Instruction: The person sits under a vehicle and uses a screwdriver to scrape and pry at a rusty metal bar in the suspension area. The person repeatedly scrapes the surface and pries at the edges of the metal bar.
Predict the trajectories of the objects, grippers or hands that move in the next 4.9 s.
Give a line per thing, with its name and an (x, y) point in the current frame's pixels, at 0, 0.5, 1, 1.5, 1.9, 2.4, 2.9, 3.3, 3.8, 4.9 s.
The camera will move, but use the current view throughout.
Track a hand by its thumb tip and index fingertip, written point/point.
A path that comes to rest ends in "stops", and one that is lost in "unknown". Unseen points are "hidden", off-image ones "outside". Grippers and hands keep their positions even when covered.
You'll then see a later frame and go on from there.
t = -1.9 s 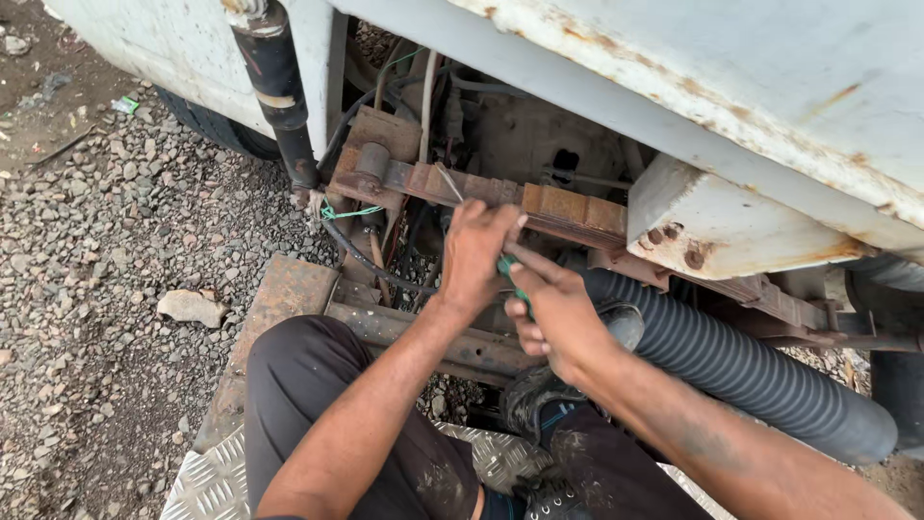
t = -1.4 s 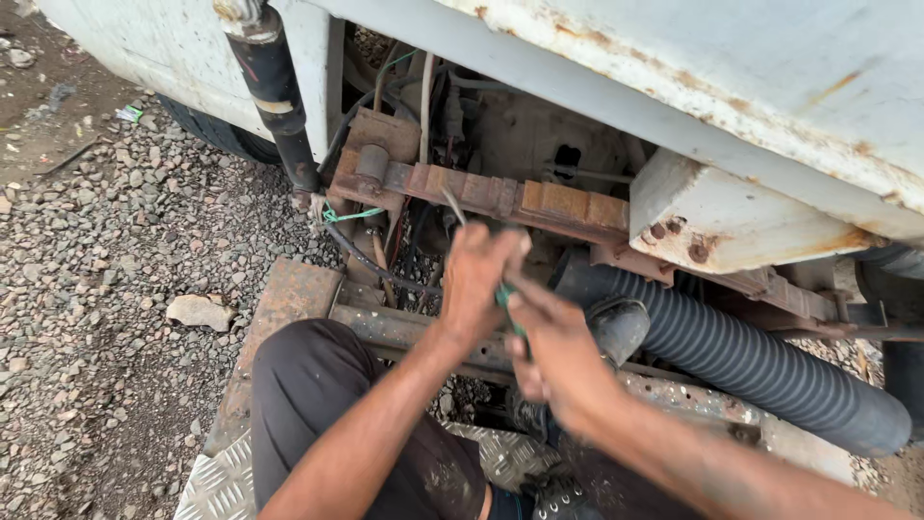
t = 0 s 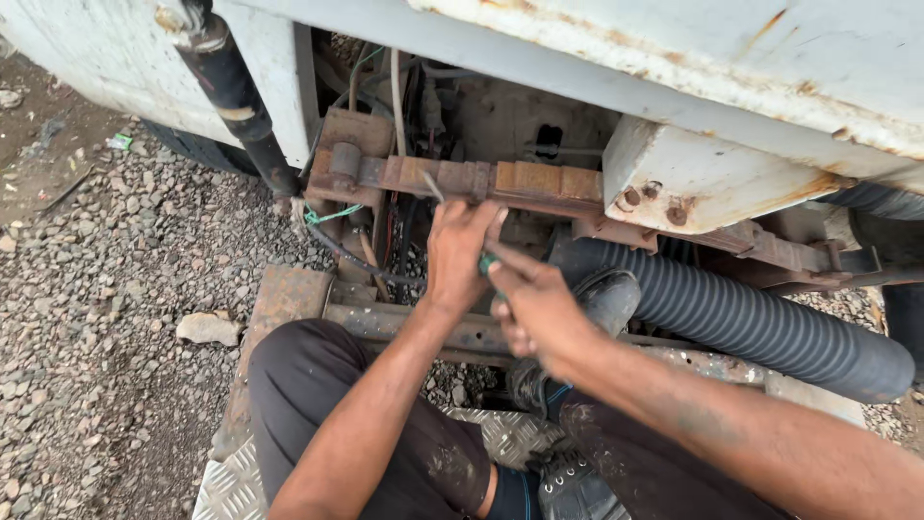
green-handled flathead screwdriver: (481, 256) (477, 282) (479, 275) (485, 257) (494, 280) (489, 290) (451, 293) (495, 291) (498, 307) (526, 302)
left hand: (497, 242)/(497, 220) (494, 240)/(495, 228) (502, 234)/(500, 225) (507, 235)/(507, 228) (517, 244)/(517, 235) (520, 248)/(519, 239) (482, 232)/(488, 229) (524, 249)/(528, 224) (509, 257)/(531, 236) (500, 232)/(496, 223)
right hand: (495, 283)/(489, 251) (492, 287)/(490, 256) (487, 289)/(485, 255) (493, 282)/(493, 252) (506, 303)/(500, 270) (487, 319)/(494, 274) (433, 344)/(465, 275) (481, 359)/(490, 302) (471, 324)/(479, 284) (547, 313)/(545, 282)

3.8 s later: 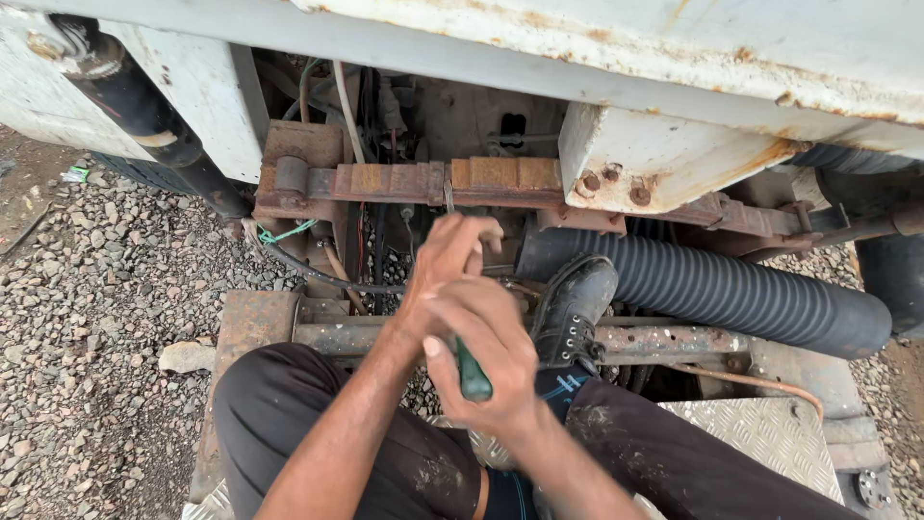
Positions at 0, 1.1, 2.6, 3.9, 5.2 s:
green-handled flathead screwdriver: (462, 312) (493, 302) (567, 281) (579, 235) (567, 264)
left hand: (474, 256)/(493, 232) (463, 231)/(457, 222) (490, 198)/(485, 156) (481, 194)/(484, 157) (478, 195)/(478, 151)
right hand: (430, 335)/(432, 294) (511, 314)/(506, 281) (505, 186)/(511, 180) (503, 179)/(505, 171) (495, 185)/(498, 179)

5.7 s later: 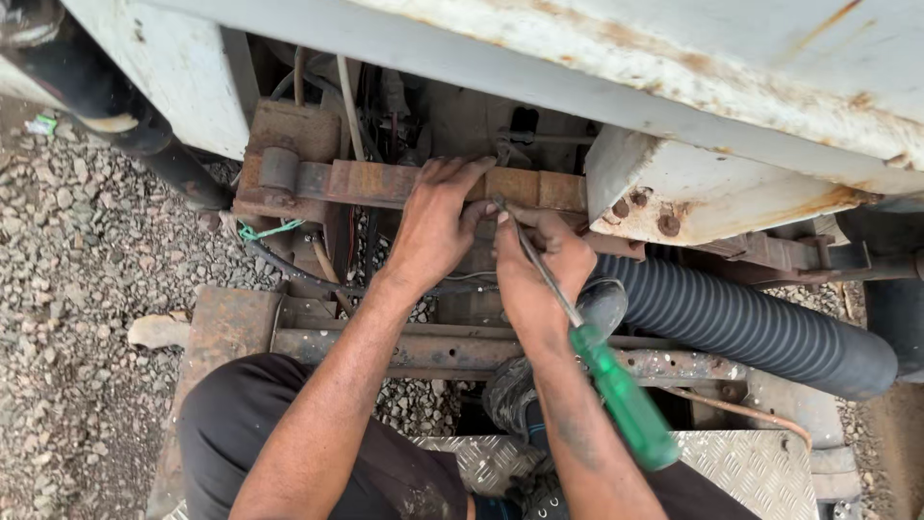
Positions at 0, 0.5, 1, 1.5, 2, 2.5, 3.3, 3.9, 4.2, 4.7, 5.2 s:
green-handled flathead screwdriver: (579, 325) (576, 288) (586, 268) (570, 317) (588, 304) (591, 270) (584, 275) (556, 345) (554, 322) (546, 326) (543, 313)
right hand: (510, 203)/(513, 197) (506, 193)/(506, 188) (506, 196)/(505, 193) (495, 202)/(499, 196) (512, 191)/(515, 188) (518, 193)/(521, 187) (527, 194)/(532, 190) (535, 211)/(543, 201) (537, 211)/(544, 206) (537, 204)/(541, 199) (537, 199)/(542, 195)

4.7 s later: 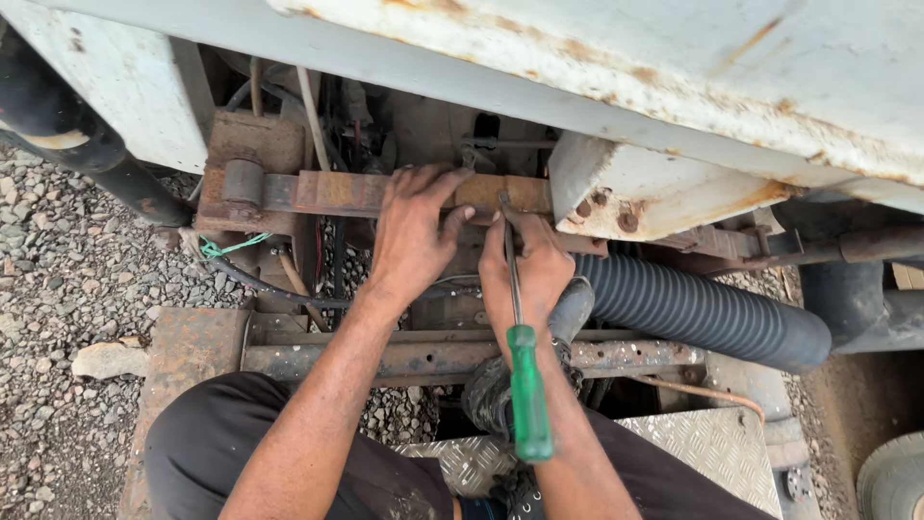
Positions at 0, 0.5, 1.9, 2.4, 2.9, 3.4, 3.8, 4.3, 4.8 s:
green-handled flathead screwdriver: (518, 324) (514, 311) (519, 360) (506, 335) (514, 330) (511, 314) (521, 313) (496, 311) (511, 303)
right hand: (503, 207)/(506, 201) (503, 202)/(507, 198) (501, 248)/(509, 239) (498, 229)/(504, 228) (503, 215)/(506, 220) (502, 205)/(506, 205) (508, 201)/(511, 210) (496, 213)/(505, 217) (504, 203)/(513, 212)

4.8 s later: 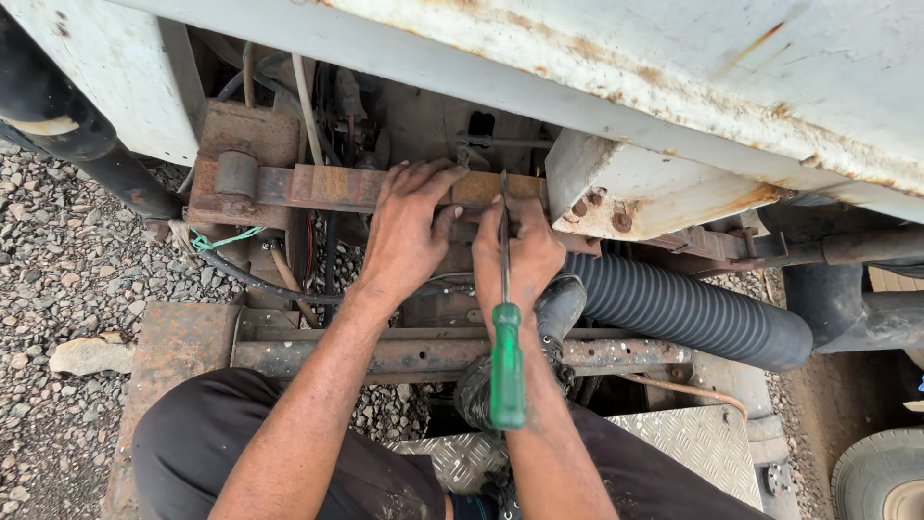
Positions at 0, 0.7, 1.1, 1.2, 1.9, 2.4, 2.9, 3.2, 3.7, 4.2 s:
green-handled flathead screwdriver: (505, 300) (502, 320) (503, 314) (501, 343) (508, 329) (512, 353) (539, 371) (525, 353) (510, 345) (510, 338)
right hand: (500, 200)/(508, 210) (498, 208)/(509, 229) (498, 210)/(504, 217) (498, 223)/(504, 230) (498, 223)/(506, 234) (501, 237)/(509, 236) (509, 251)/(514, 252) (505, 237)/(512, 240) (502, 225)/(509, 234) (500, 218)/(507, 227)

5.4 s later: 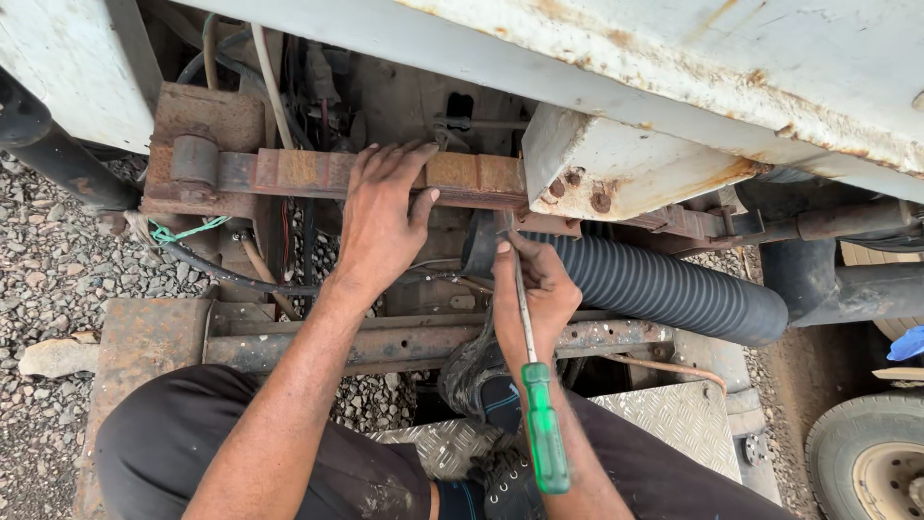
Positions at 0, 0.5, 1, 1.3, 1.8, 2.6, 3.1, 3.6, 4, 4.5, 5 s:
green-handled flathead screwdriver: (531, 358) (531, 346) (489, 337) (525, 340) (517, 345) (524, 344) (525, 320) (524, 319) (521, 288) (517, 282) (510, 299)
right hand: (506, 243)/(508, 235) (521, 228)/(522, 228) (483, 221)/(489, 216) (517, 225)/(517, 225) (501, 227)/(502, 227) (496, 228)/(494, 228) (492, 212)/(492, 215) (491, 212)/(491, 212) (491, 187)/(488, 185) (487, 186)/(484, 181) (496, 197)/(498, 189)

